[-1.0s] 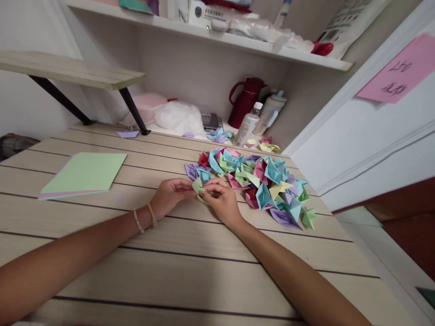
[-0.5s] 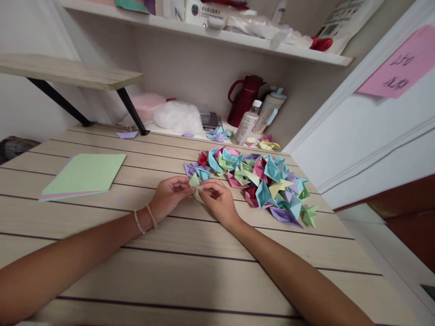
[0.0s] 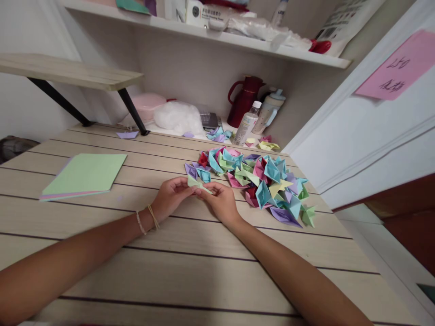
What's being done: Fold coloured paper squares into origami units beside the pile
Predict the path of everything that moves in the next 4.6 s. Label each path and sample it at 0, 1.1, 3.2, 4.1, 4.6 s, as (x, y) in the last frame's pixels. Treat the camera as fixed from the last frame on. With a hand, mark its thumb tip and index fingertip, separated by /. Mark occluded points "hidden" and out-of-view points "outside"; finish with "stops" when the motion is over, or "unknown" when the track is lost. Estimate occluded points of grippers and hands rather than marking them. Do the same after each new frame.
light green paper square: (88, 173) (88, 173) (134, 183) (196, 220) (200, 215)
left hand: (198, 190)/(195, 190) (184, 176)/(191, 177) (202, 244)/(207, 242) (172, 241)/(187, 221) (196, 278)/(208, 226)
right hand: (198, 192)/(201, 189) (202, 190)/(202, 186) (169, 187)/(163, 188) (222, 234)/(214, 222) (220, 212)/(214, 201)

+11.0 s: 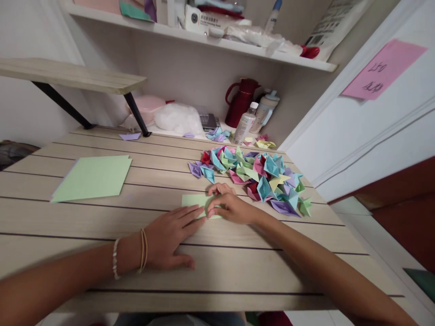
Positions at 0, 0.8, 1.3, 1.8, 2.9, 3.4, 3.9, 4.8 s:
light green paper square: (203, 206) (205, 205) (206, 204) (205, 205) (201, 206) (200, 209) (202, 219) (205, 209)
right hand: (210, 213)/(208, 215) (228, 215)/(228, 219) (220, 251)/(211, 212) unknown

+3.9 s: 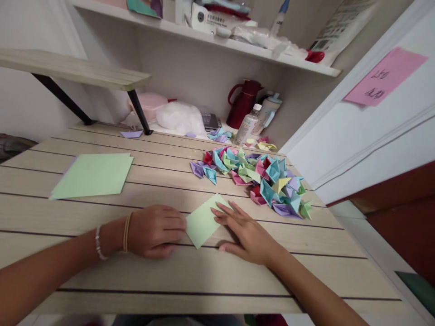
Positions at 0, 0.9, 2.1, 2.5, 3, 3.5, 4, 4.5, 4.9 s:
light green paper square: (205, 220) (209, 210) (212, 209) stops
right hand: (222, 254)/(215, 224) (214, 217)/(214, 221) (216, 215)/(216, 217) (216, 214)/(216, 217) (216, 215)/(216, 216) (216, 214)/(216, 217) (216, 214)/(216, 216) (215, 214)/(216, 216) (216, 213)/(216, 212)

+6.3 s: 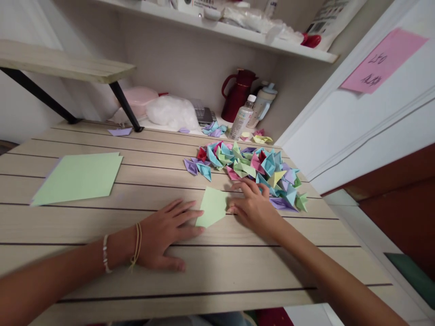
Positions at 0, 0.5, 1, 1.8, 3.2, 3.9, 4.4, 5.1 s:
light green paper square: (212, 206) (210, 206) (211, 206) (207, 211) stops
left hand: (186, 276)/(204, 234) (191, 275)/(210, 230) (193, 278)/(211, 233) (186, 258)/(203, 223) (184, 270)/(205, 238) (182, 266)/(198, 227) (174, 266)/(195, 238) (175, 262)/(195, 239)
right hand: (230, 208)/(231, 211) (214, 222)/(222, 220) (218, 222)/(216, 212) (221, 212)/(219, 202) (216, 210)/(217, 213) (210, 218)/(215, 216) (207, 218)/(214, 214) (207, 212)/(213, 214)

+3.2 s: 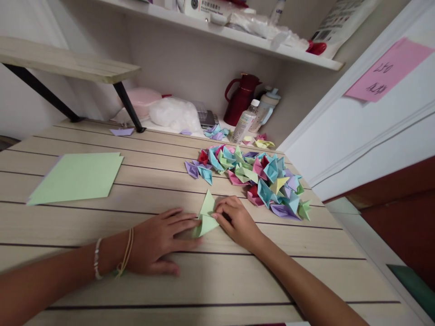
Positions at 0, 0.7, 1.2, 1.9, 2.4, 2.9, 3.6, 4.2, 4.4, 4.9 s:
left hand: (182, 278)/(205, 244) (180, 274)/(198, 233) (172, 274)/(194, 244) (173, 270)/(195, 246) (172, 270)/(198, 247) (172, 269)/(197, 246) (174, 270)/(201, 245) (175, 274)/(203, 238) (176, 278)/(202, 238) (184, 280)/(207, 235)
right hand: (216, 215)/(217, 218) (210, 224)/(215, 222) (207, 223)/(214, 219) (207, 217)/(214, 219) (205, 215)/(212, 219) (206, 215)/(211, 218) (206, 215)/(211, 218) (206, 216)/(212, 218) (207, 216)/(214, 211) (225, 202)/(230, 210)

